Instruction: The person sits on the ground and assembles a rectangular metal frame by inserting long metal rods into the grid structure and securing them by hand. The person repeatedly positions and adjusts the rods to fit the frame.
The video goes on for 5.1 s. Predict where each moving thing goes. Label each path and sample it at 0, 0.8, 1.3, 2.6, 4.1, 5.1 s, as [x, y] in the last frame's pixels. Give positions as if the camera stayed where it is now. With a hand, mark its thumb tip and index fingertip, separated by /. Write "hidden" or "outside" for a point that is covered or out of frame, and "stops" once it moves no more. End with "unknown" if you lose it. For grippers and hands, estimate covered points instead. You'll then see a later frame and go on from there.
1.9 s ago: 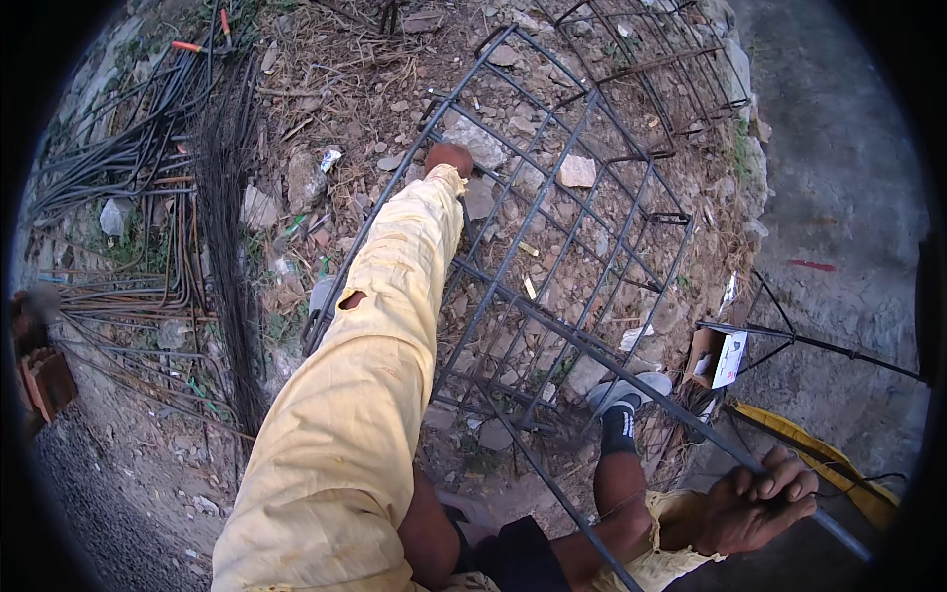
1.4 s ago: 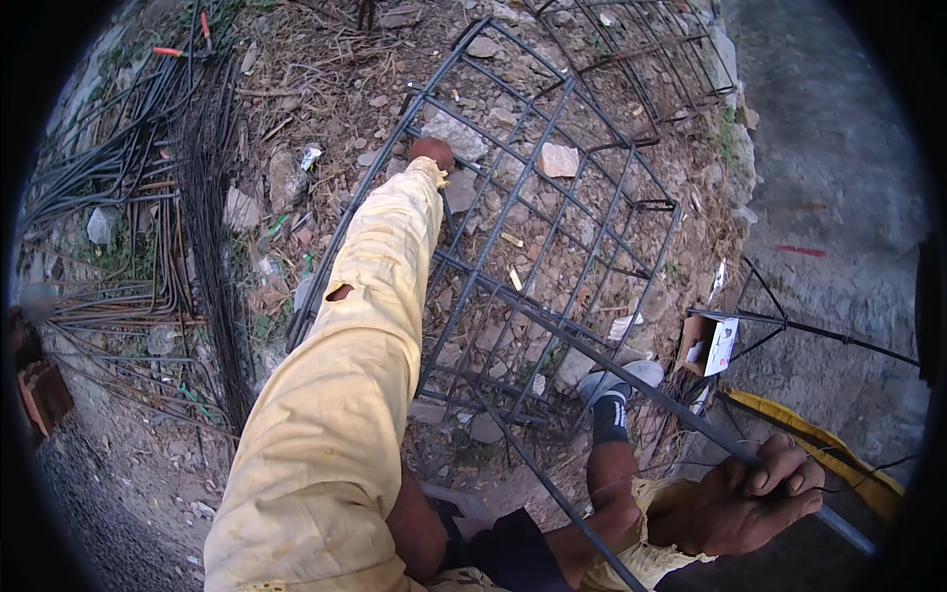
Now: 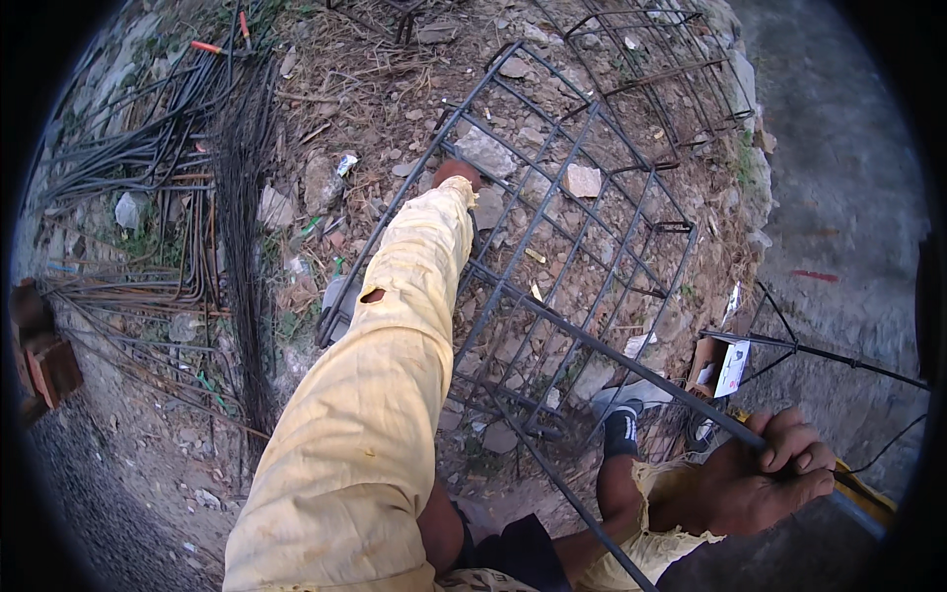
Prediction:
long steel rebar rod: [658, 382] [816, 404] [846, 324] [618, 82] [470, 195] [471, 184]
left hand: [470, 185]/[466, 183] [608, 344]/[608, 283] [666, 345]/[647, 322] [598, 315]/[560, 291] [573, 316]/[535, 280] [575, 319]/[532, 277]
right hand: [831, 484]/[798, 464] [824, 418]/[797, 404] [796, 422]/[808, 379] [526, 349]/[524, 330] [487, 327]/[493, 306] [496, 338]/[500, 314]

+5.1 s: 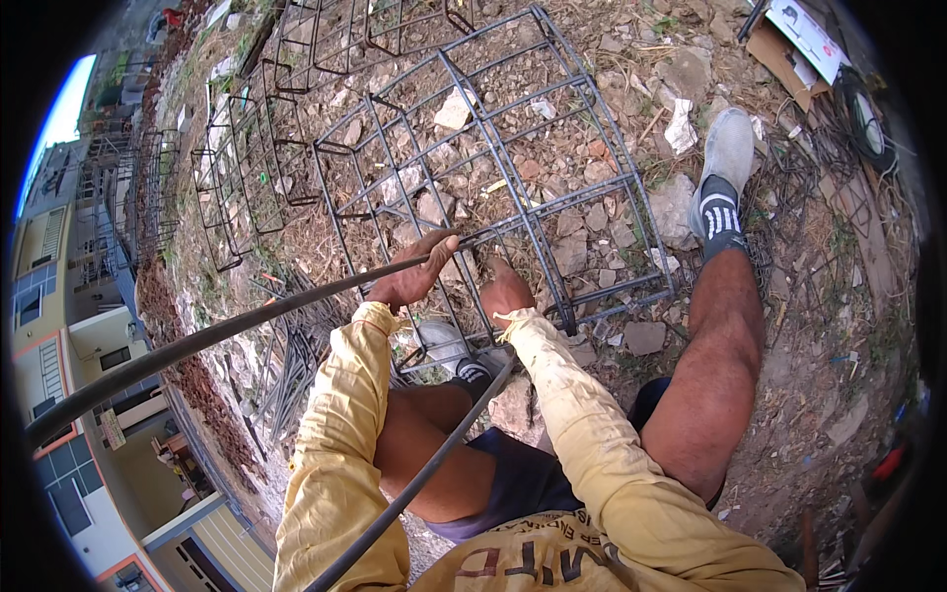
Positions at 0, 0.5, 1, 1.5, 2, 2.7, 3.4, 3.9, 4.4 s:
long steel rebar rod: [281, 308] [281, 306] [289, 313] [282, 312] [280, 315] [281, 320] [290, 323] stops
right hand: [492, 285]/[492, 262] [482, 273]/[480, 251] [479, 260]/[467, 244] [466, 247]/[464, 242] [465, 239]/[462, 252] [454, 235]/[456, 251] [481, 263]/[468, 249] [473, 266]/[468, 255] [485, 267]/[481, 251]

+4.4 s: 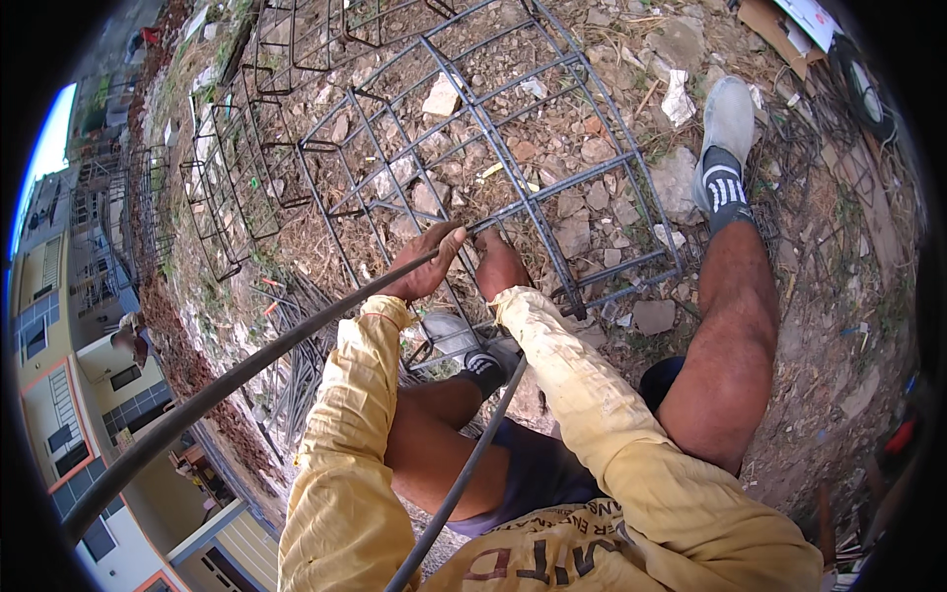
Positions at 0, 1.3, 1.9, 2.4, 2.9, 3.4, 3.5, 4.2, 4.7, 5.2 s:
long steel rebar rod: [293, 337] [293, 339] [291, 343] [290, 338] [286, 335] [283, 333] [281, 328] [272, 307] [265, 303] [258, 302]
left hand: [461, 233]/[455, 226] [455, 234]/[454, 231] [458, 234]/[455, 230] [462, 235]/[463, 223] [458, 234]/[452, 219] [455, 236]/[432, 221] [458, 234]/[435, 225] [456, 233]/[447, 235] [450, 232]/[442, 230] [449, 231]/[439, 234]
right hand: [484, 256]/[480, 240] [464, 220]/[466, 218] [461, 226]/[453, 217] [457, 229]/[443, 228] [454, 229]/[442, 233] [451, 230]/[440, 236] [455, 228]/[443, 232] [445, 267]/[461, 245] [466, 238]/[470, 239] [470, 243]/[482, 232]

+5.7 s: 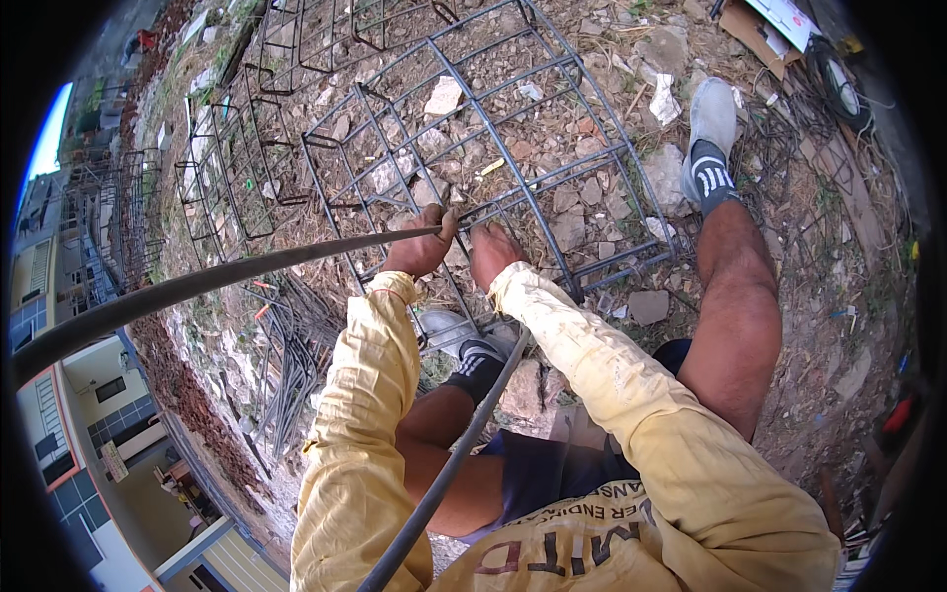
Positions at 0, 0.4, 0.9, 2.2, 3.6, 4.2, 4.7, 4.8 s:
long steel rebar rod: [263, 265] [261, 278] [263, 276] [294, 245] [235, 217] [238, 242] stops
metal pincer pliers: hidden hidden hidden hidden [787, 147] [510, 239] stops
right hand: [481, 252]/[480, 236] [467, 237]/[460, 229] [476, 224]/[483, 227] [465, 232]/[478, 228] [767, 164]/[723, 166] [529, 267]/[519, 245] [534, 260]/[519, 249] [535, 258]/[522, 248]

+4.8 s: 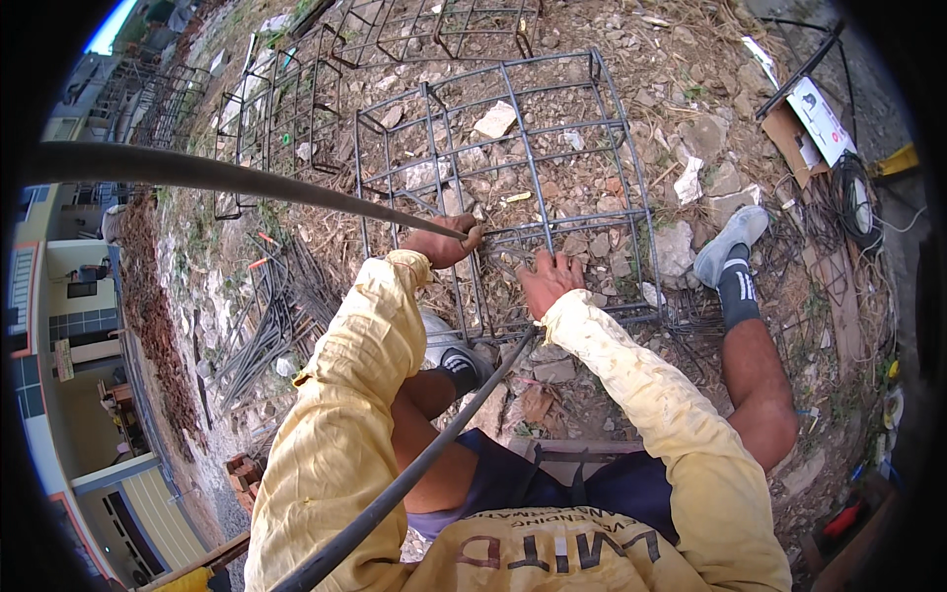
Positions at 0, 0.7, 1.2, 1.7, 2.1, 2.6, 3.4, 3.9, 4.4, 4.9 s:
long steel rebar rod: [274, 186] [268, 187] [274, 185] [282, 190] [273, 196] [279, 211] [289, 209] [287, 208] [290, 212] [281, 203]
metal pincer pliers: [518, 268] [514, 265] [516, 260] [522, 283] [520, 276] [526, 279] [523, 271] [525, 274] [529, 290] [521, 274]
right hand: [537, 288]/[528, 275] [534, 281]/[534, 270] [532, 283]/[546, 275] [530, 299]/[545, 282] [531, 279]/[544, 291] [531, 272]/[538, 290] [539, 279]/[557, 278] [537, 287]/[558, 253] [536, 269]/[539, 301] [521, 279]/[538, 302]

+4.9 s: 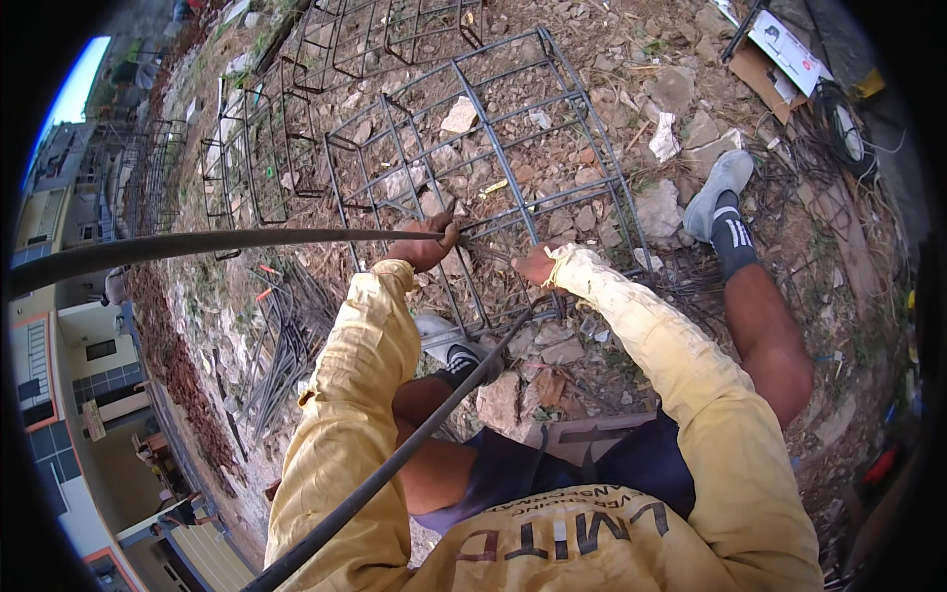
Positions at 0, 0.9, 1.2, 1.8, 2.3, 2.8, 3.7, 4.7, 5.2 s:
long steel rebar rod: [252, 238] [209, 263] stops
metal pincer pliers: [506, 260] [513, 256] [518, 272] [511, 271] [512, 282] [502, 291] [511, 267] hidden hidden
left hand: [454, 226]/[445, 230] [415, 340]/[420, 328] [469, 287]/[477, 283] [496, 264]/[502, 266] [486, 269]/[493, 264] [476, 264]/[484, 261] [479, 242]/[494, 244] [404, 283]/[417, 285] [454, 320]/[463, 309]
right hand: [506, 266]/[529, 286] [520, 263]/[529, 275] [504, 281]/[520, 291] [513, 269]/[518, 276] [508, 275]/[515, 275] [504, 291]/[517, 287] [516, 284]/[527, 283] [611, 297]/[621, 309] [644, 333]/[652, 327]

